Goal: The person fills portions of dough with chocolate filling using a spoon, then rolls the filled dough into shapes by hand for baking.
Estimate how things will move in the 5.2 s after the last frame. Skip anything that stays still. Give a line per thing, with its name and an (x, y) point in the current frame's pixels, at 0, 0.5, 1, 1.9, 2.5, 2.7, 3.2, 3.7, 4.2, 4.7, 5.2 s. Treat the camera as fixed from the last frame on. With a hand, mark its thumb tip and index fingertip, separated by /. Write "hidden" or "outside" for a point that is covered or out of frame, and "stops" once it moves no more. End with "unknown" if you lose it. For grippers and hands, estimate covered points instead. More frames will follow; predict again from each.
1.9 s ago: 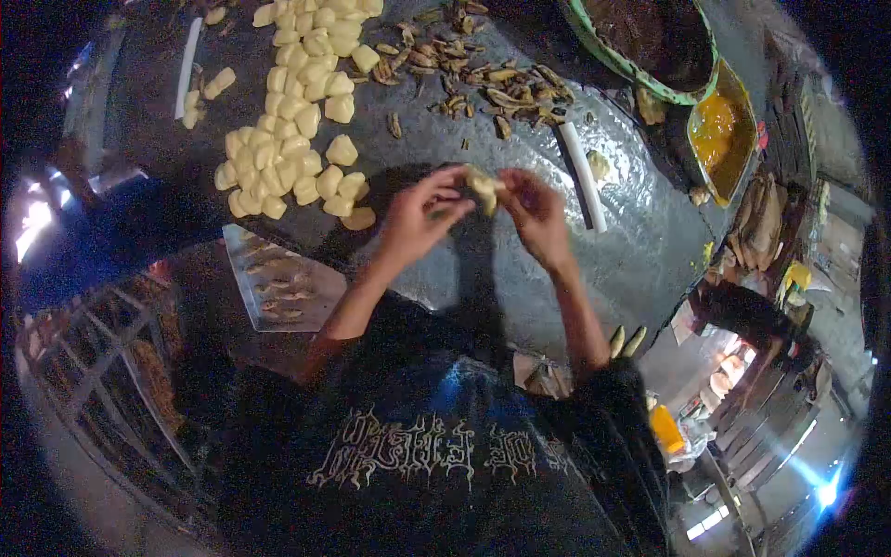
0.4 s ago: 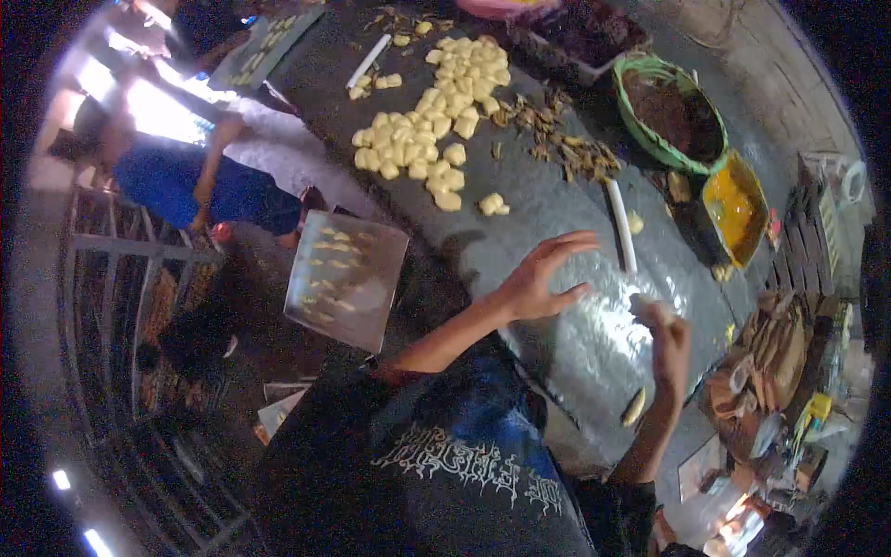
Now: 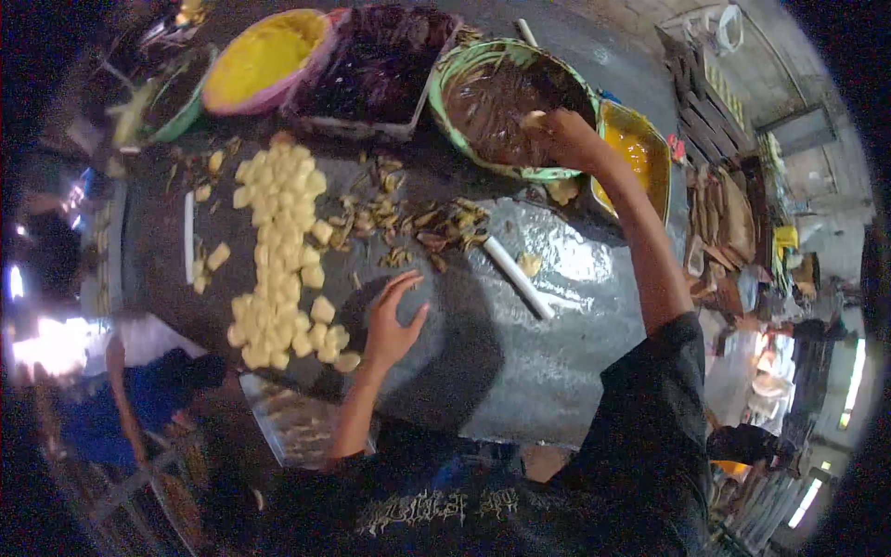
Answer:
pale dough portion: (533, 121) (534, 144) (535, 174) (521, 435) (327, 322) (324, 288) (372, 275) (396, 431) (500, 492) (498, 451) (527, 393)
brown banana slice: hidden hidden hidden hidden hidden hidden (401, 203) (465, 290) (522, 543) (512, 506) (523, 396)
left hand: (427, 305)/(420, 278) (408, 254)/(407, 237) (472, 315)/(475, 298) (491, 442)/(505, 427) (316, 345)/(315, 312) (312, 311)/(308, 282) (339, 305)/(353, 269) (376, 450)/(379, 422) (480, 516)/(490, 471) (483, 491)/(483, 414) (502, 418)/(508, 327)
right hand: (534, 142)/(528, 133) (481, 137)/(475, 128) (576, 154)/(537, 156) (545, 457)/(531, 437) (416, 229)/(418, 219) (388, 215)/(394, 209) (417, 211)/(413, 196) (469, 296)/(468, 285) (543, 543)/(538, 534) (546, 496)/(540, 524) (556, 443)/(544, 446)

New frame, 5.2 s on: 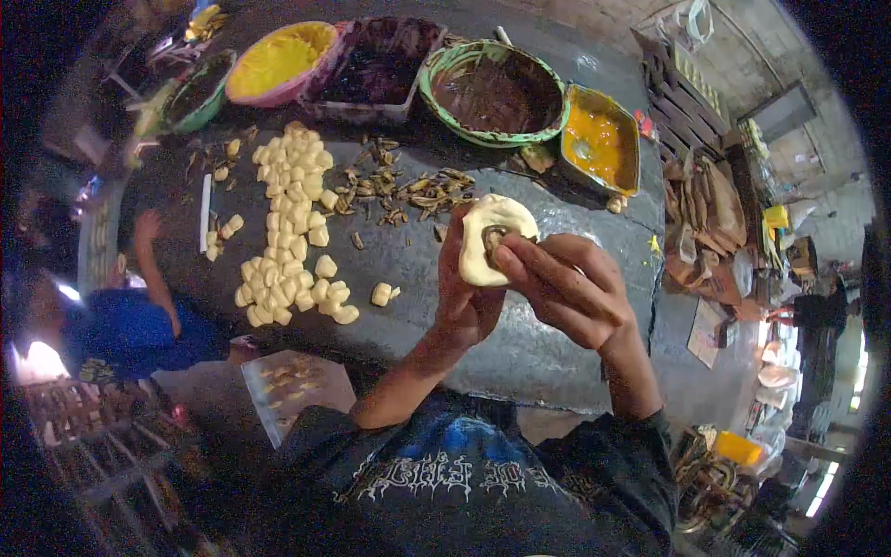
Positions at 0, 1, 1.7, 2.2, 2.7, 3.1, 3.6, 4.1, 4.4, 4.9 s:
pale dough portion: (496, 240) (602, 401) (475, 252) (397, 204) (409, 200) (481, 247) (571, 382) (576, 361) (516, 326) (509, 314)
brown banana slice: (493, 242) (596, 409) (480, 254) (401, 206) (412, 198) (486, 247) (573, 381) hidden hidden hidden
left hand: (477, 269)/(479, 210) (602, 413)/(583, 365) (470, 259)/(450, 224) (395, 205)/(383, 193) (367, 215)/(392, 187) (427, 279)/(453, 221) (590, 406)/(574, 354) (582, 364)/(585, 326) (520, 330)/(522, 310) (503, 312)/(506, 308)
right hand: (531, 289)/(511, 260) (611, 419)/(624, 424) (515, 279)/(508, 264) (431, 193)/(419, 172) (440, 215)/(425, 198) (501, 274)/(494, 263) (591, 369)/(599, 366) (585, 375)/(594, 354) (530, 330)/(532, 320) (517, 315)/(533, 304)

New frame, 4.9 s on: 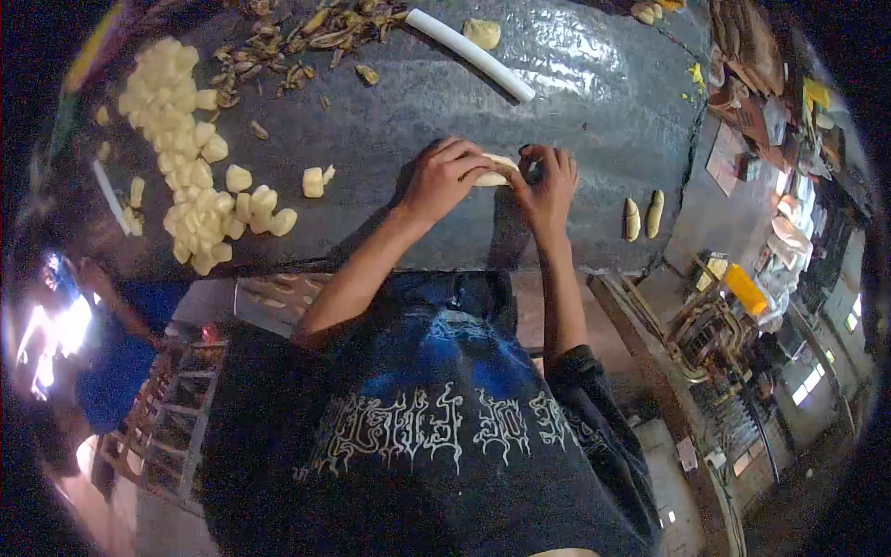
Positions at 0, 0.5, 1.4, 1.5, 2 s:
pale dough portion: (494, 170) (485, 182) (478, 163) (478, 158) (482, 171)
white rolling pin: (472, 53) (442, 47) (477, 139) (478, 128) (479, 129)
left hand: (486, 171)/(489, 164) (471, 178)/(469, 164) (451, 103)/(423, 66) (443, 75)/(411, 38) (468, 180)/(471, 157)
right hand: (507, 169)/(529, 151) (490, 84)/(500, 63) (498, 104)/(515, 61) (498, 82)/(520, 38) (508, 182)/(507, 166)

